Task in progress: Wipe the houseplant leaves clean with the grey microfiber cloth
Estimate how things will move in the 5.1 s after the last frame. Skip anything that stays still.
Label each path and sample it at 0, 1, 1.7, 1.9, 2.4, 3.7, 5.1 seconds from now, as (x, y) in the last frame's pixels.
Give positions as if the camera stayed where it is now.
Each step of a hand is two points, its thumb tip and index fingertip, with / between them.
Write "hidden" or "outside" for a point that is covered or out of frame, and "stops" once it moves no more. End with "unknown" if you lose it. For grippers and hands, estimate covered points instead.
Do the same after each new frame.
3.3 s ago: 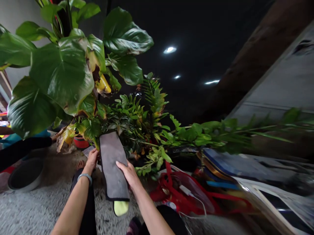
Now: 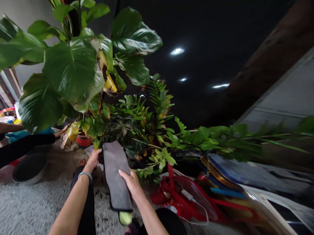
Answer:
grey microfiber cloth: (117, 176) (121, 167) (121, 191) (126, 195) (125, 200) (125, 173) (129, 170)
left hand: (104, 149)/(104, 149) (104, 149)/(105, 152) (120, 186)/(115, 167) (122, 189)/(117, 169) (128, 195)/(123, 180) (128, 170)/(123, 148) (137, 169)/(137, 152)
right hand: (117, 170)/(117, 167) (125, 161)/(124, 159) (122, 191)/(121, 179) (128, 198)/(124, 187) (136, 179)/(133, 178) (138, 158)/(135, 155) (138, 162)/(136, 162)

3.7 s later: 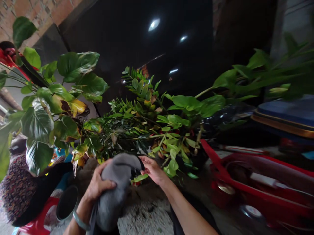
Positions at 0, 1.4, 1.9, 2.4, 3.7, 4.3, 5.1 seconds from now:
grey microfiber cloth: (116, 186) (126, 181) (122, 187) (114, 201) (97, 162) (98, 170) (103, 182)
left hand: (114, 182)/(112, 160) (131, 177)/(131, 158) (121, 183)/(122, 162) (116, 196)/(116, 175) (100, 159)/(95, 153) (101, 164)/(95, 157) (104, 171)/(100, 161)
right hand: (138, 163)/(138, 160) (144, 167)/(143, 168) (144, 169)/(143, 171) (143, 170)/(140, 168) (135, 166)/(136, 169) (130, 167)/(131, 169) (139, 166)/(139, 169)

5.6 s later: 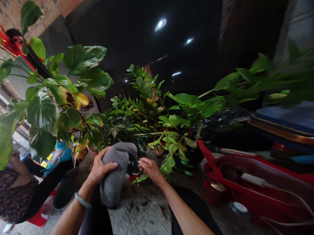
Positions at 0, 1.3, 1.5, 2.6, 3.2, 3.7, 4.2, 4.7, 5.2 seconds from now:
grey microfiber cloth: (116, 170) (131, 155) (126, 164) (110, 143) (101, 152) (101, 161) (115, 162) (121, 135) (125, 141)
left hand: (117, 164)/(113, 149) (135, 154)/(134, 141) (130, 161)/(130, 144) (111, 145)/(106, 131) (101, 149)/(94, 143) (100, 153)/(98, 149) (118, 159)/(112, 147) (125, 140)/(120, 126) (129, 141)/(126, 128)

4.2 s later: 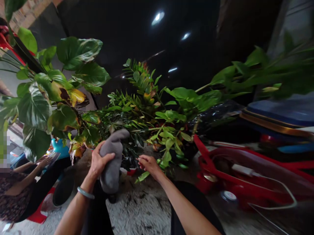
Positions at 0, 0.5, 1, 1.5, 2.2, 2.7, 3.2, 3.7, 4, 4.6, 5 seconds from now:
grey microfiber cloth: (112, 159) (118, 132) (122, 138) (122, 148) (119, 157) (100, 171) (106, 179) (113, 180) (101, 163) (102, 156) (107, 177)
left hand: (115, 155)/(110, 144) (122, 136)/(117, 122) (126, 137)/(123, 124) (126, 147)/(125, 132) (125, 159)/(124, 146) (101, 173)/(103, 158) (107, 174)/(107, 161) (115, 173)/(112, 160) (104, 157)/(98, 148) (104, 156)/(100, 146) (109, 174)/(109, 160)
right hand: (138, 159)/(138, 163) (138, 159)/(138, 163) (138, 159)/(138, 162) (137, 159)/(137, 163) (138, 161)/(137, 161) (137, 161)/(136, 158) (131, 151)/(131, 148) (136, 153)/(136, 152) (138, 152)/(137, 150) (138, 152)/(137, 148) (129, 149)/(130, 146)

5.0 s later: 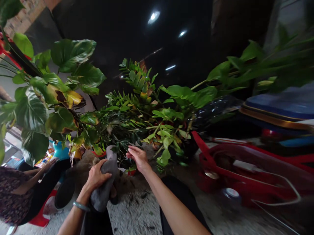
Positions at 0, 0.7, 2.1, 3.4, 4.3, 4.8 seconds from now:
grey microfiber cloth: (106, 178) (123, 158) (108, 176) (107, 141) (120, 167) (120, 165)
left hand: (108, 175)/(108, 161) (125, 155)/(123, 139) (110, 170)/(108, 157) (108, 143)/(103, 133) (123, 168)/(128, 155) (121, 164)/(126, 151)
right hand: (128, 150)/(128, 146) (136, 160)/(136, 157) stops

